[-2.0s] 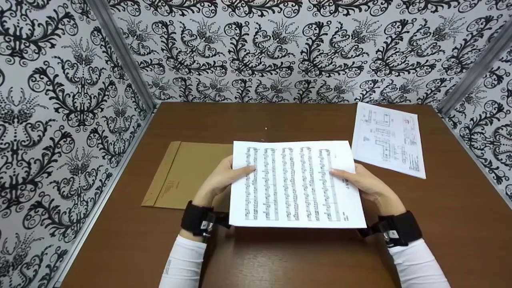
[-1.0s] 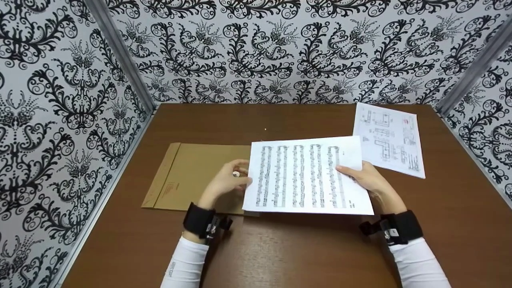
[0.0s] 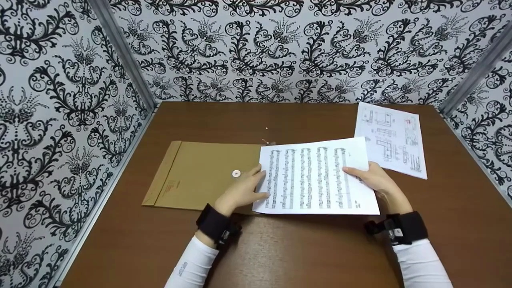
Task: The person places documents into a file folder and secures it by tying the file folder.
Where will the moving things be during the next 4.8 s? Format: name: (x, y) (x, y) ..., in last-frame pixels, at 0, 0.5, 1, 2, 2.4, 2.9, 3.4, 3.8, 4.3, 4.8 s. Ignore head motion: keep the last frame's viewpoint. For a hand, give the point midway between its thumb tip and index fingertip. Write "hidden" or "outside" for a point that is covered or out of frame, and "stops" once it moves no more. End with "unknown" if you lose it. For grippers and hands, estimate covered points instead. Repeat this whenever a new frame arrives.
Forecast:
white sheet music pages: (314, 178) (319, 178) (320, 178) (320, 172) (319, 171) (317, 171) (316, 171) (314, 172) (309, 173) (294, 174)
left hand: (269, 185) (280, 192) (284, 193) (283, 191) (273, 186) (261, 181) (258, 179) (257, 186) stops
right hand: (345, 168) (348, 170) (350, 168) (348, 160) (347, 158) (347, 160) (343, 166) (341, 167) (336, 167) (325, 167)

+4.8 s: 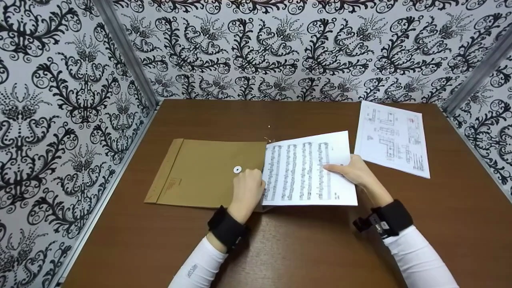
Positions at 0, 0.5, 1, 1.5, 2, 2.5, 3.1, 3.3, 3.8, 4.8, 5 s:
white sheet music pages: (296, 172) (285, 172) (277, 173) (272, 172) stops
right hand: (327, 166) (317, 165) (309, 164) (301, 164) (294, 164) (291, 164) (285, 164) (283, 163) (287, 164) (301, 169) (297, 169)

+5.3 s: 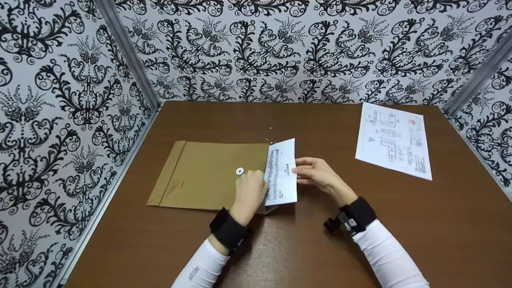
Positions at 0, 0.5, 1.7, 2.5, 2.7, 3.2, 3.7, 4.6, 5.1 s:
right hand: (294, 170) (288, 170) (284, 176) (274, 176) (271, 177) (267, 176) (266, 175) (264, 177) (269, 177)

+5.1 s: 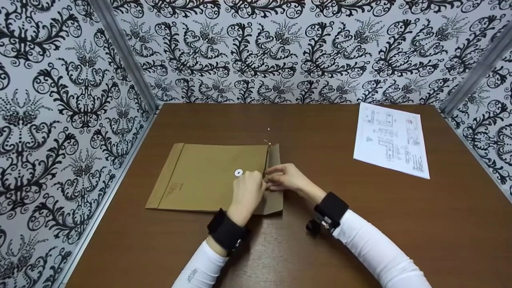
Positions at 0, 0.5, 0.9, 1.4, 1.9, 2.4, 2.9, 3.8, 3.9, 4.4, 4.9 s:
white technical drawing sheet: (390, 138) (390, 138) (390, 138) (390, 138) (390, 138) (390, 138) (391, 138) (384, 143) (383, 144) (373, 152) (363, 156)
left hand: (261, 185) (264, 186) (265, 189) (272, 189) (290, 198) (305, 213) (317, 222) (320, 216) (321, 215) (321, 207) (321, 202)
right hand: (268, 177) (278, 175) (291, 173) (327, 167) (370, 160) (397, 158) (396, 161) (390, 171) (388, 173) (383, 181) (373, 188)

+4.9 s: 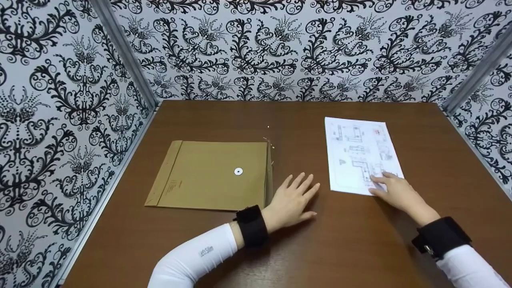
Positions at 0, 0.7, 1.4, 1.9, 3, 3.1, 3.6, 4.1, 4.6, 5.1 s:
white technical drawing sheet: (362, 155) (341, 164) (329, 170) (327, 173) (329, 173) (329, 173) (331, 174) (331, 173) (330, 171) (331, 167)
right hand: (372, 187) (355, 197) (343, 205) (340, 210) (362, 176) (362, 175) (366, 175) (359, 180) stops

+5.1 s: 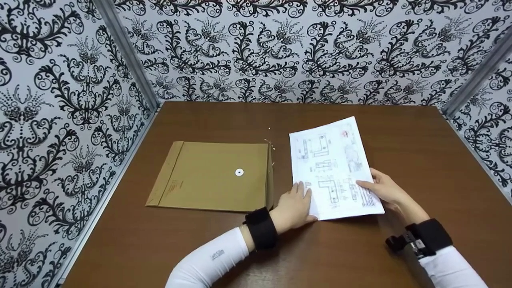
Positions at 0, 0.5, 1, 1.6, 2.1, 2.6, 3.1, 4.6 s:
white technical drawing sheet: (332, 168) (337, 164) (344, 159) (334, 158) (324, 154) (316, 151) (311, 153) (309, 171)
left hand: (314, 206) (309, 196) (307, 190) (302, 181) (290, 171) (280, 167) (272, 167) (260, 178)
right hand: (358, 178) (365, 176) (371, 173) (359, 168) (348, 164) (342, 163) (343, 157) (355, 149)

